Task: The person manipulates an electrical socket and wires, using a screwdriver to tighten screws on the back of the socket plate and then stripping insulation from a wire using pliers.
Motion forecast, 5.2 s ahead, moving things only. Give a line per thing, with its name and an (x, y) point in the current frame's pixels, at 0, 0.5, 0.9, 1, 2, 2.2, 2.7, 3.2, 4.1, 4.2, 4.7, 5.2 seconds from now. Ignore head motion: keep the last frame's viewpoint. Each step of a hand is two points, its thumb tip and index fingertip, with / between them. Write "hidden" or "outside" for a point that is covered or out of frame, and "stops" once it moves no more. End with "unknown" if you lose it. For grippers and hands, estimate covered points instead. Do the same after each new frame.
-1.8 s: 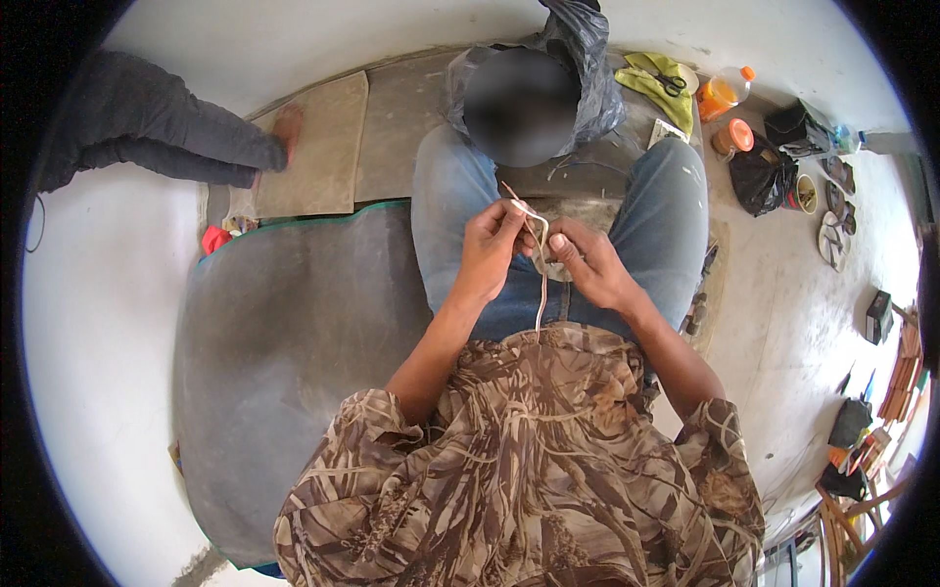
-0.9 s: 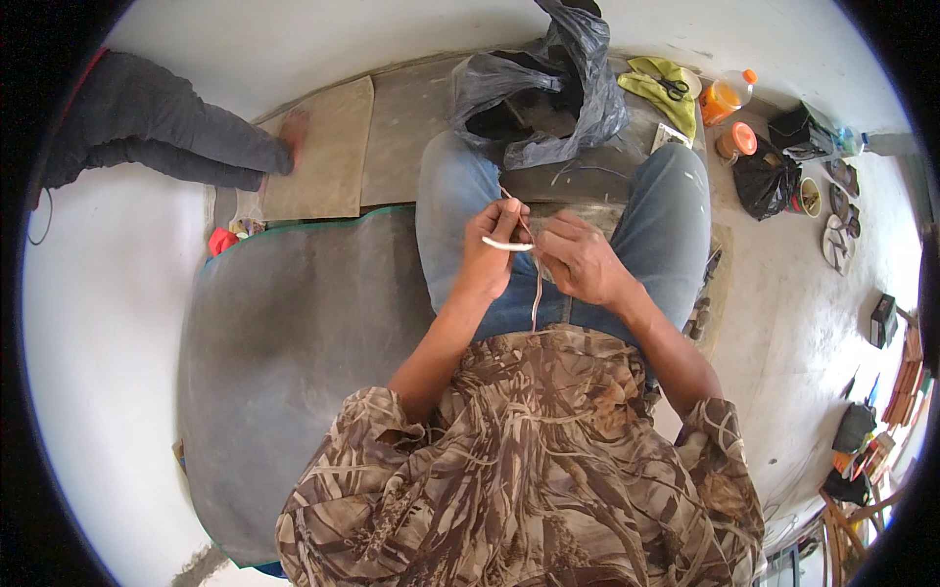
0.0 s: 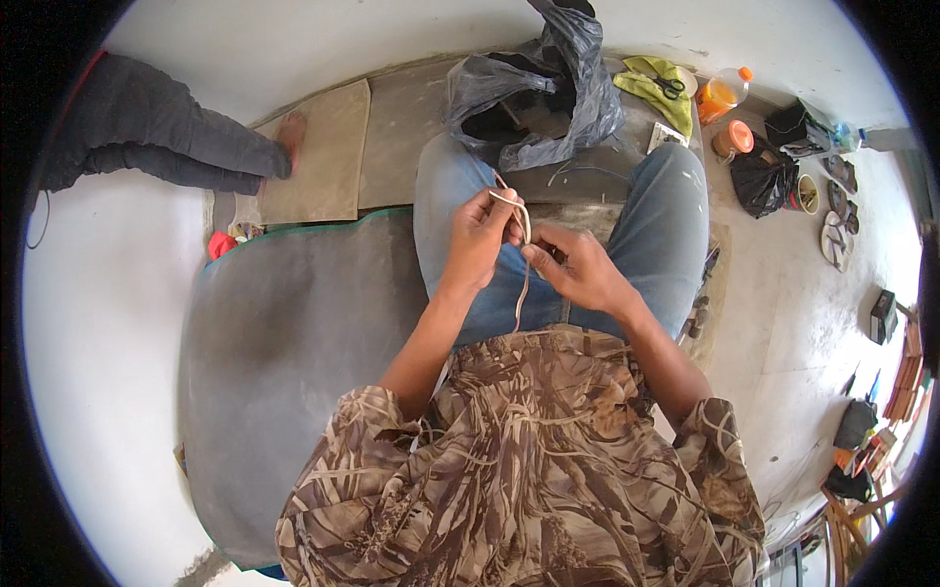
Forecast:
copper wire with white insulation: (527, 252) (534, 254) (531, 249) (527, 247) (533, 245) (533, 237) (534, 241) (537, 245) (544, 249) (542, 246) (536, 244) (536, 232)
left hand: (510, 192)/(520, 206) (504, 186)/(515, 198) (500, 186)/(510, 194) (488, 183)/(497, 190) (514, 201)/(522, 211) (503, 201)/(509, 205) (509, 201)/(517, 212) (511, 196)/(515, 204) (520, 197)/(524, 201) (515, 194)/(520, 199) (511, 192)/(518, 194) (502, 185)/(509, 186)
right hand: (531, 253)/(538, 253) (540, 241)/(543, 247) (537, 257)/(544, 252) (534, 262)/(547, 259) (534, 247)/(536, 243) (541, 253)/(541, 250) (543, 245)/(544, 239) (554, 233)/(558, 242) (542, 244)/(541, 264) (542, 243)/(546, 252) (541, 242)/(539, 265) (555, 222)/(553, 254)

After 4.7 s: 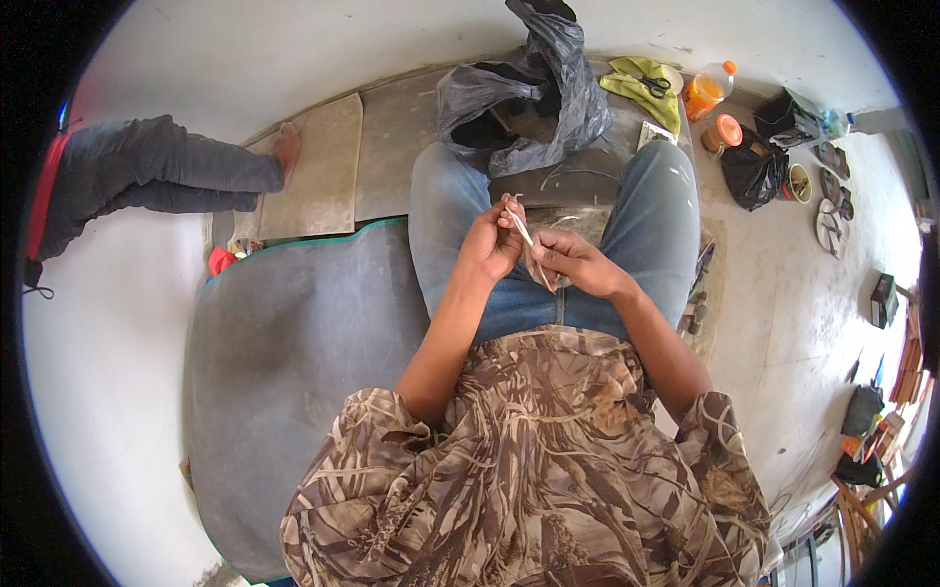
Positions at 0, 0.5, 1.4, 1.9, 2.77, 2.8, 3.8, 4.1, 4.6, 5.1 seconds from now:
copper wire with white insulation: (530, 248) (530, 236) (516, 238) (514, 214) (547, 228) (547, 229) (525, 187) (532, 176) (573, 167) (573, 167)
yellow wire: hidden hidden hidden hidden hidden hidden (642, 314) (654, 309) (737, 287) (641, 283)
left hand: (505, 198)/(511, 199) (495, 192)/(501, 192) (495, 187)/(501, 185) (487, 192)/(492, 189) (508, 206)/(510, 205) (508, 207)/(509, 206) (488, 191)/(497, 190) (505, 177)/(520, 175) (547, 175)/(549, 178) (645, 212)/(650, 213)
right hand: (534, 246)/(534, 268) (547, 226)/(547, 257) (536, 248)/(541, 273) (589, 262)/(601, 272) (674, 297)/(671, 278) (662, 251)/(663, 232) (703, 291)/(696, 299) (632, 312)/(634, 315) (722, 292)/(711, 298) (638, 254)/(615, 266)

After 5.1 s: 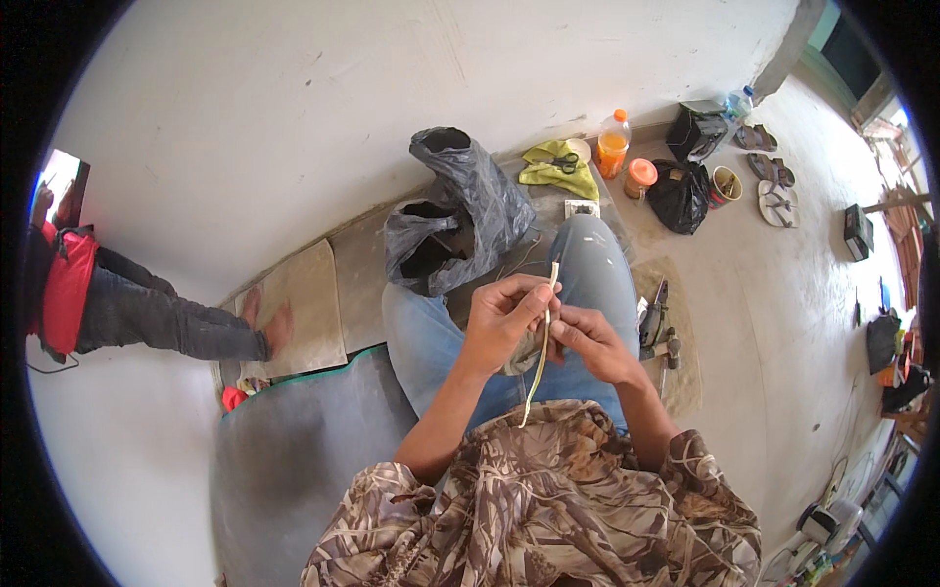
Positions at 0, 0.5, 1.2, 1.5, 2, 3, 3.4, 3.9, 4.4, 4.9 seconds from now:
yellow wire: (545, 346) (530, 370) (527, 375) (515, 344) (521, 323) (518, 346) (521, 352) (529, 372) (531, 376) (520, 364)
left hand: (546, 290)/(556, 287) (536, 313)/(542, 314) (531, 315)/(535, 319) (538, 313)/(530, 315) (528, 311)/(520, 310) (529, 311)/(526, 306) (529, 315)/(528, 316) (525, 319)/(524, 324) (519, 313)/(523, 321) (518, 310)/(531, 320)
right hand: (555, 324)/(543, 340) (549, 296)/(549, 290) (540, 297)/(545, 295) (541, 296)/(538, 289) (541, 297)/(537, 296) (537, 306)/(532, 295) (539, 300)/(532, 293) (538, 306)/(544, 300) (541, 308)/(543, 303) (552, 279)/(548, 288)

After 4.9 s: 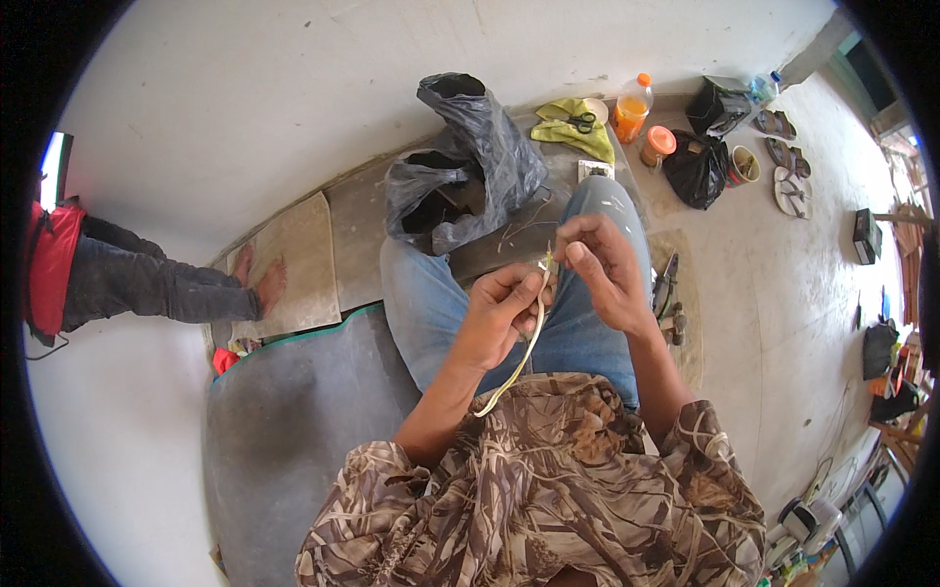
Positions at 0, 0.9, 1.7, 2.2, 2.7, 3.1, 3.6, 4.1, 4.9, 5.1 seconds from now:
yellow wire: (535, 338) (544, 352) (534, 333) (552, 318) (572, 327) (551, 313) (554, 327) (560, 331) (552, 324) (542, 312)
left hand: (531, 274)/(544, 286) (533, 273)/(544, 280) (534, 268)/(539, 277) (537, 277)/(532, 261) (535, 276)/(542, 273) (537, 265)/(538, 268) (546, 274)/(544, 279) (529, 273)/(531, 280) (525, 272)/(530, 280) (517, 267)/(525, 274)
right hand: (572, 243)/(566, 253) (551, 260)/(546, 267) (556, 256)/(552, 255) (562, 267)/(557, 274) (557, 298)/(548, 311) (544, 274)/(545, 279) (547, 301)/(555, 295) (538, 307)/(546, 307) (542, 310)/(552, 325) (537, 310)/(551, 311)

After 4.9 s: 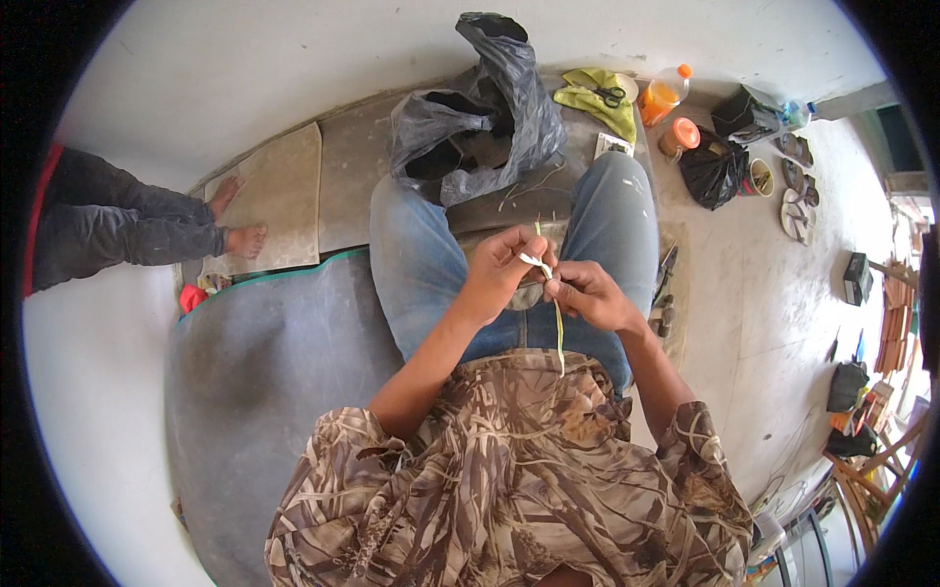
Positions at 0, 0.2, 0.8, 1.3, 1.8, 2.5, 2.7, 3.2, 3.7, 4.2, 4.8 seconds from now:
yellow wire: (557, 301) (547, 286) (540, 281) (539, 276) (535, 264) (529, 255) (531, 257) (524, 253) (524, 239) stops
white insulation strip: (535, 263) (520, 251) (540, 261) (567, 235) (567, 248) (596, 265) (565, 258) (571, 265) (588, 257) (560, 264) (578, 265)
left hand: (538, 240)/(541, 249) (528, 232)/(534, 242) (512, 220)/(528, 226) (513, 232)/(521, 231) (510, 229)/(519, 227) (500, 222)/(511, 220) (503, 226)/(513, 225) (484, 215)/(495, 212) (533, 250)/(541, 251) (525, 247)/(535, 248) (517, 247)/(532, 246)
right hand: (548, 283)/(555, 300) (542, 282)/(556, 285) (548, 281)/(543, 301) (553, 269)/(556, 277) (546, 275)/(552, 291) (554, 272)/(548, 289) (554, 265)/(540, 297) (549, 268)/(536, 289) (549, 272)/(554, 282) (559, 271)/(541, 292) (557, 265)/(537, 289)

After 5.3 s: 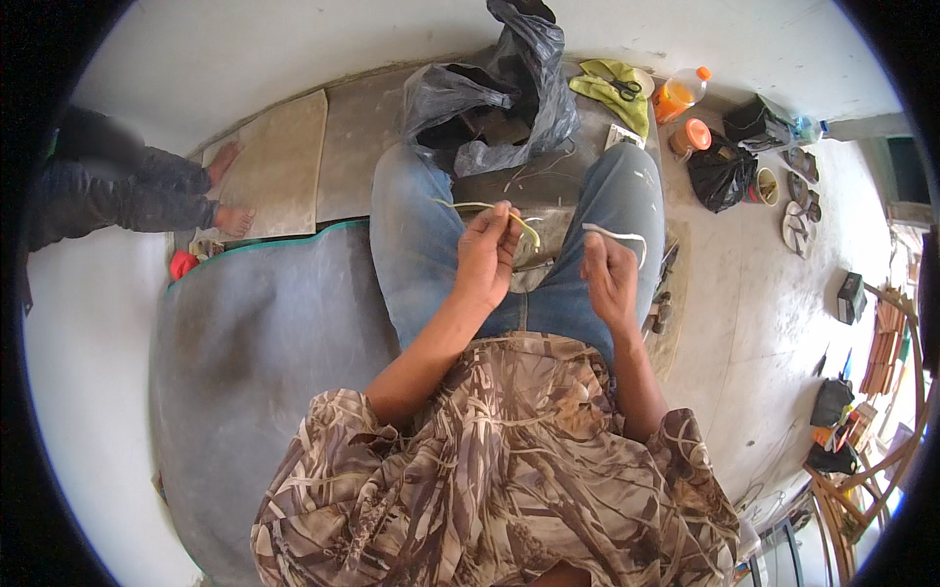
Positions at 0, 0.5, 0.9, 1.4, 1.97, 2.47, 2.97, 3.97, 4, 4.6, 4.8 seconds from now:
yellow wire: (499, 211) (515, 255) (497, 207) (493, 198) (483, 194) (494, 202) (526, 214) (554, 272) (550, 270) (538, 274) (562, 199)
white insulation strip: (620, 236) (591, 219) stops
black-handled pliers: (668, 264) (668, 264) (668, 264) (668, 264) (668, 264) (668, 264) (668, 264) (644, 276) (642, 272) (696, 260) (666, 231)
left hand: (498, 212)/(505, 210) (549, 245)/(551, 232) (545, 228)/(551, 224) (552, 234)/(555, 231) (516, 211)/(526, 209) (536, 221)/(542, 222) (534, 220)/(543, 226) (576, 235)/(578, 237) (579, 237)/(580, 238) (565, 207)/(579, 230) (564, 140)/(581, 167)
right hand: (588, 240)/(585, 264) (605, 239)/(600, 234) (575, 250)/(578, 241) (579, 240)/(576, 241) (607, 218)/(611, 201) (584, 252)/(585, 233) (608, 261)/(607, 234) (641, 274)/(649, 274) (641, 273)/(649, 273) (695, 268)/(690, 255) (671, 256)/(654, 244)

